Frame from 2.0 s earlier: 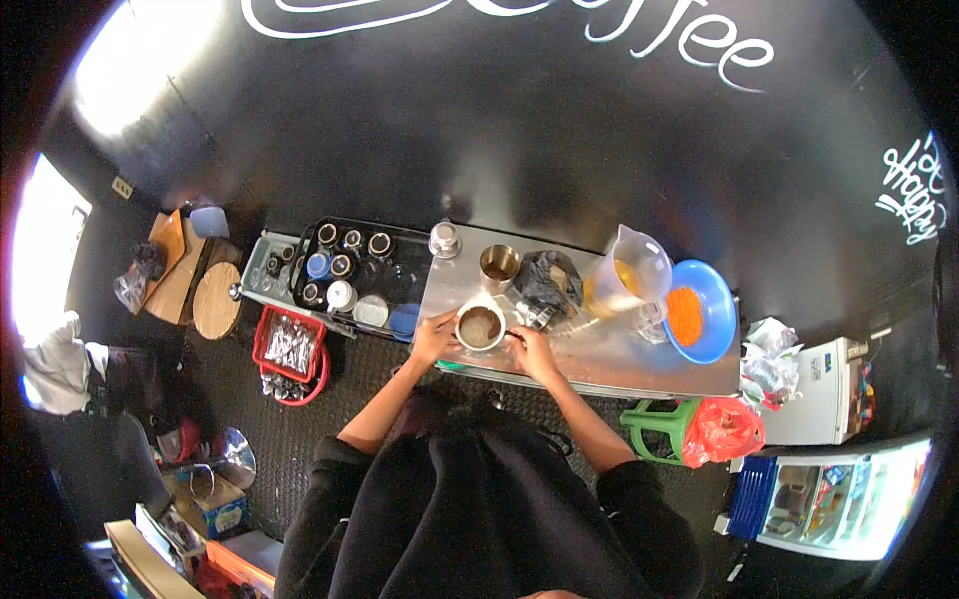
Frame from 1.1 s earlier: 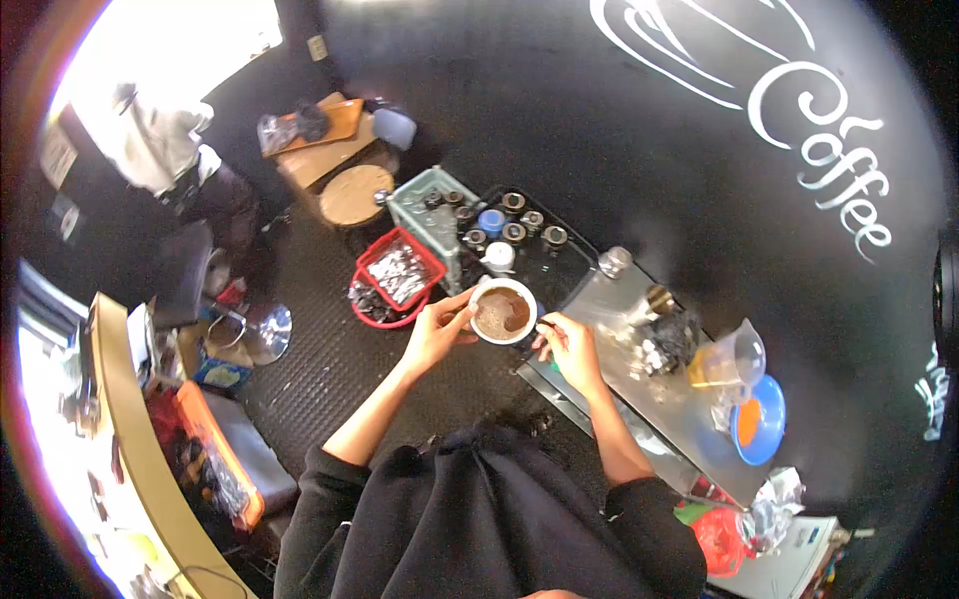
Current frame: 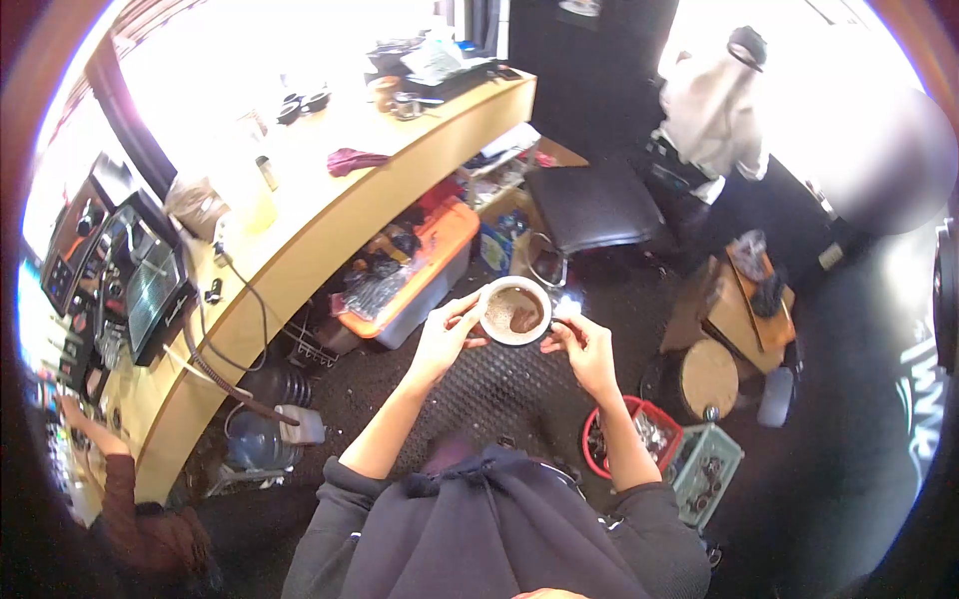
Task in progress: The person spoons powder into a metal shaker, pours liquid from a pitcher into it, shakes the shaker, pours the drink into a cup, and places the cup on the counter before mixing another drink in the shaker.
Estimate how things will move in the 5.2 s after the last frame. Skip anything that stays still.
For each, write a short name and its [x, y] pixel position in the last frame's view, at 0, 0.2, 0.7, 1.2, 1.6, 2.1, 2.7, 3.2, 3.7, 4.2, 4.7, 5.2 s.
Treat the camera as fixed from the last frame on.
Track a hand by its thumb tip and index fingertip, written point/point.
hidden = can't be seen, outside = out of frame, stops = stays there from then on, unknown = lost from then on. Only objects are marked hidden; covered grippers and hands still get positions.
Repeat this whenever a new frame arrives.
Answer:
dark coffee cup with white interior: [514, 310] [457, 254] [347, 158] [337, 122] [338, 115] [335, 102] stops
left hand: [481, 308]/[486, 291] [425, 257]/[428, 246] [325, 163]/[326, 161] [326, 122]/[322, 125] [323, 113]/[323, 114] [317, 107]/[313, 112] [322, 108]/[309, 113] [324, 107]/[311, 109] [326, 107]/[312, 109] [328, 104]/[318, 110] [331, 104]/[320, 110] [356, 119]/[350, 109]
right hand: [556, 324]/[548, 325] [498, 258]/[492, 263] [372, 148]/[370, 153] [355, 113]/[354, 119] [353, 111]/[351, 116] [345, 102]/[345, 106] [343, 99]/[344, 103] [345, 97]/[346, 101] [341, 98]/[343, 102] [340, 100]/[342, 104] [341, 99]/[346, 96] [373, 126]/[376, 128]

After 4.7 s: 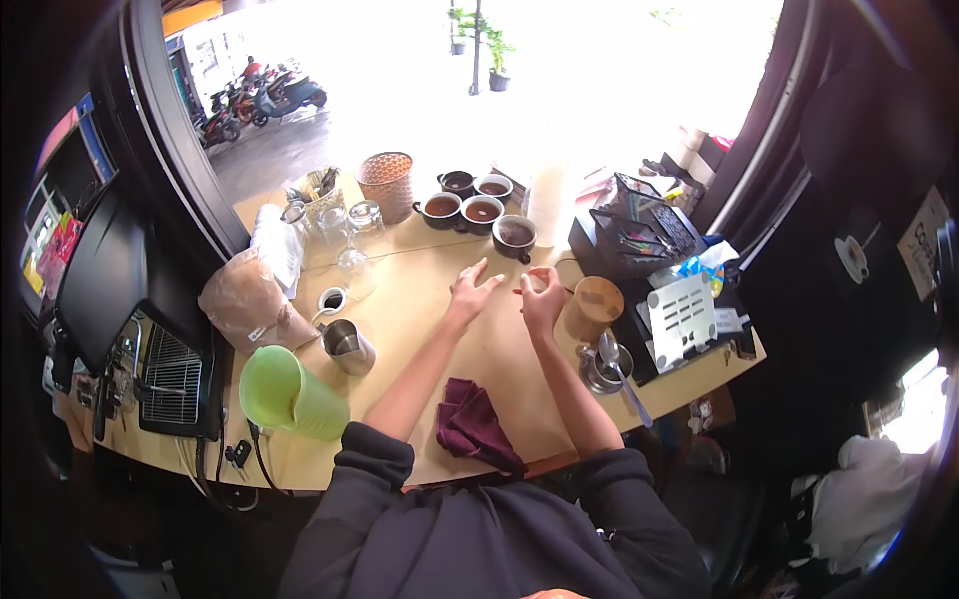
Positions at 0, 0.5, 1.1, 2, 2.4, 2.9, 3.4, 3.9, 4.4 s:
left hand: [502, 276]/[484, 260] [512, 410]/[516, 376] outside/[513, 594] outside outside outside unknown
right hand: [522, 276]/[532, 273] [533, 429]/[535, 429] outside outside outside outside unknown

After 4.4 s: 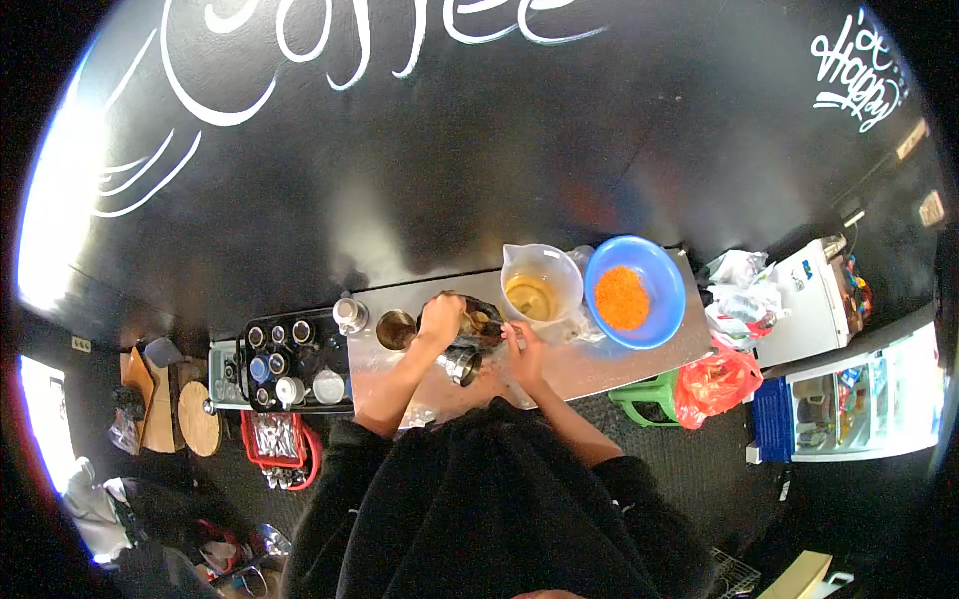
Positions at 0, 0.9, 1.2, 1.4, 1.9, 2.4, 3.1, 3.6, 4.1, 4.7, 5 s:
metal spoon: hidden hidden [499, 329] hidden hidden hidden [487, 329] [513, 331] [520, 328] [445, 320] [410, 342]
left hand: [456, 313]/[458, 312] [470, 315]/[470, 311] [468, 312]/[469, 310] [467, 312]/[468, 307] [448, 315]/[450, 301] [444, 319]/[448, 305] [444, 327]/[447, 313] [451, 330]/[448, 311] [445, 330]/[440, 303] [370, 320]/[371, 308] [378, 332]/[378, 319]
right hand: [508, 327]/[508, 326] [526, 332]/[526, 324] [508, 329]/[504, 322] [495, 327]/[492, 320] [482, 328]/[478, 323] [478, 328]/[474, 321] [503, 322]/[497, 321] [534, 330]/[526, 327] [547, 331]/[542, 325] [475, 324]/[469, 317] [416, 339]/[411, 331]

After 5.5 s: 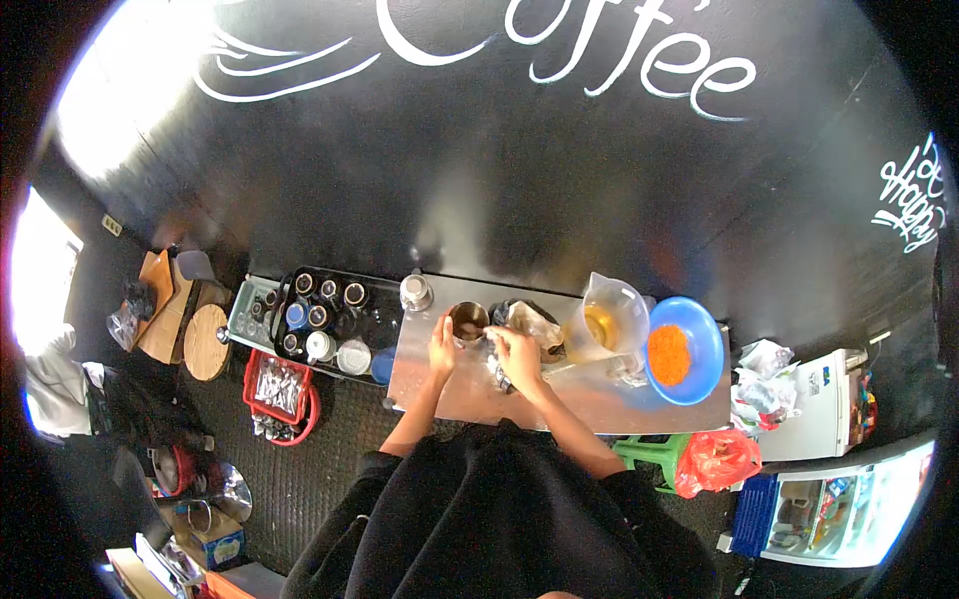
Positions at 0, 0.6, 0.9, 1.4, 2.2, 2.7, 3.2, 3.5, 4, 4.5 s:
metal shaker body: [468, 323] [468, 322] [471, 320] [468, 318] [463, 319] [513, 301] [548, 345] [578, 363] [626, 359] [655, 364]
metal spoon: [482, 331] [600, 344] [593, 344] [598, 351] [549, 357] [570, 364] stops
clear plastic pitcher: [608, 317] [608, 317] [608, 317] [608, 317] [608, 317] [608, 317] [623, 335] [659, 361] [709, 377] [733, 373]
left hand: [447, 317]/[452, 309] [451, 315]/[448, 307] [480, 330]/[444, 305] [486, 338]/[454, 307] [482, 335]/[455, 307] [531, 317]/[495, 287] [567, 366]/[530, 329] [590, 381]/[565, 341] [628, 381]/[623, 332] [655, 395]/[656, 337]
right hand: [496, 336]/[489, 328] [616, 361]/[615, 349] [607, 362]/[606, 352] [613, 365]/[610, 355] [561, 357]/[558, 359] [639, 354]/[643, 356] [642, 361]/[642, 377] [703, 378]/[694, 383] [758, 378]/[751, 385] [770, 370]/[773, 380]

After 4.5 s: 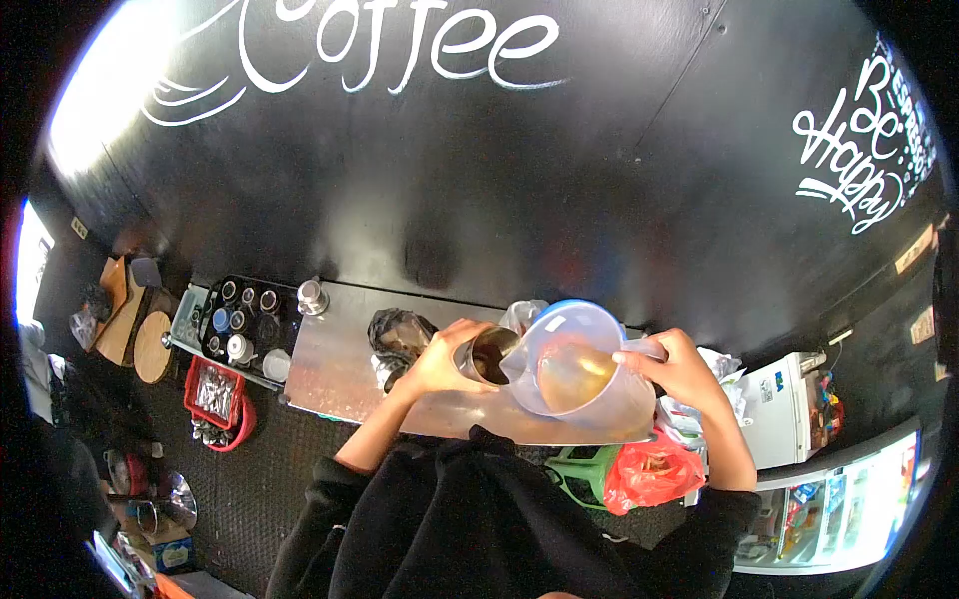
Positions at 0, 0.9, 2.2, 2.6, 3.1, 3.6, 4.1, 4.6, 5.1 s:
metal shaker body: [491, 356] [505, 354] [530, 346] [530, 347] [532, 350] [536, 361] [518, 363] [461, 317] [336, 331]
clear plastic pitcher: [578, 365] [592, 372] [625, 371] [629, 371] [633, 384] [636, 400] [621, 410] [545, 353] [470, 335]
left hand: [493, 390]/[493, 328] [511, 385]/[508, 326] [537, 380]/[530, 318] [536, 379]/[531, 319] [537, 385]/[536, 324] [538, 394]/[539, 333] [523, 396]/[519, 335] [475, 344]/[451, 292] [356, 348]/[318, 314]
right hand: [618, 358]/[635, 373] [616, 348]/[639, 364] [652, 348]/[673, 349] [655, 350]/[675, 344] [658, 358]/[680, 357] [660, 370]/[687, 367] [641, 378]/[667, 372] [598, 334]/[593, 336] [520, 325]/[513, 333]

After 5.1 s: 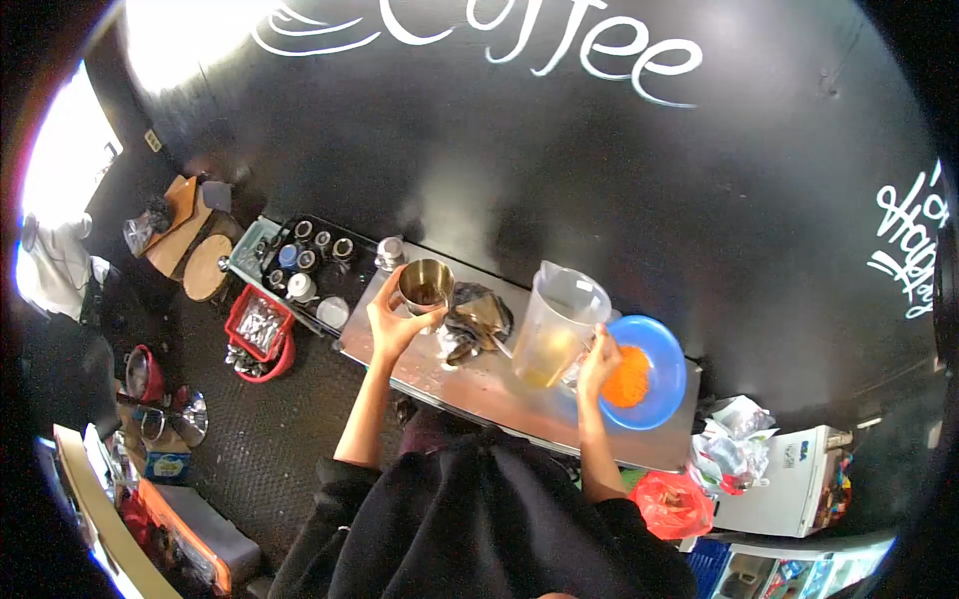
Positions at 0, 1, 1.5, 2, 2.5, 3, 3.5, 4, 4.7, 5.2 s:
metal shaker body: [424, 289] [394, 300] [397, 314] [388, 308] [369, 282] [342, 263] [334, 269] [357, 287] [468, 319] [581, 421]
metal shaker lid: [454, 347] [447, 340] [446, 328] [395, 295] [391, 241] [371, 222] [375, 211] [394, 222] [512, 253] [624, 353]
clear plastic pitcher: [559, 323] [530, 302] stops
left hand: [442, 309]/[408, 268] [402, 321]/[383, 283] [406, 332]/[385, 292] [397, 330]/[395, 297] [377, 298]/[392, 253] [362, 281]/[374, 234] [343, 284]/[380, 237] [370, 301]/[393, 246] [496, 354]/[510, 261] [605, 435]/[608, 352]
right hand: [600, 327]/[591, 333] [442, 355]/[462, 328] [439, 332]/[452, 329] [379, 306]/[416, 278] [366, 268]/[403, 218] [332, 249]/[367, 201] [338, 265]/[379, 179] [351, 265]/[401, 195] [464, 320]/[529, 214] [584, 412]/[632, 327]

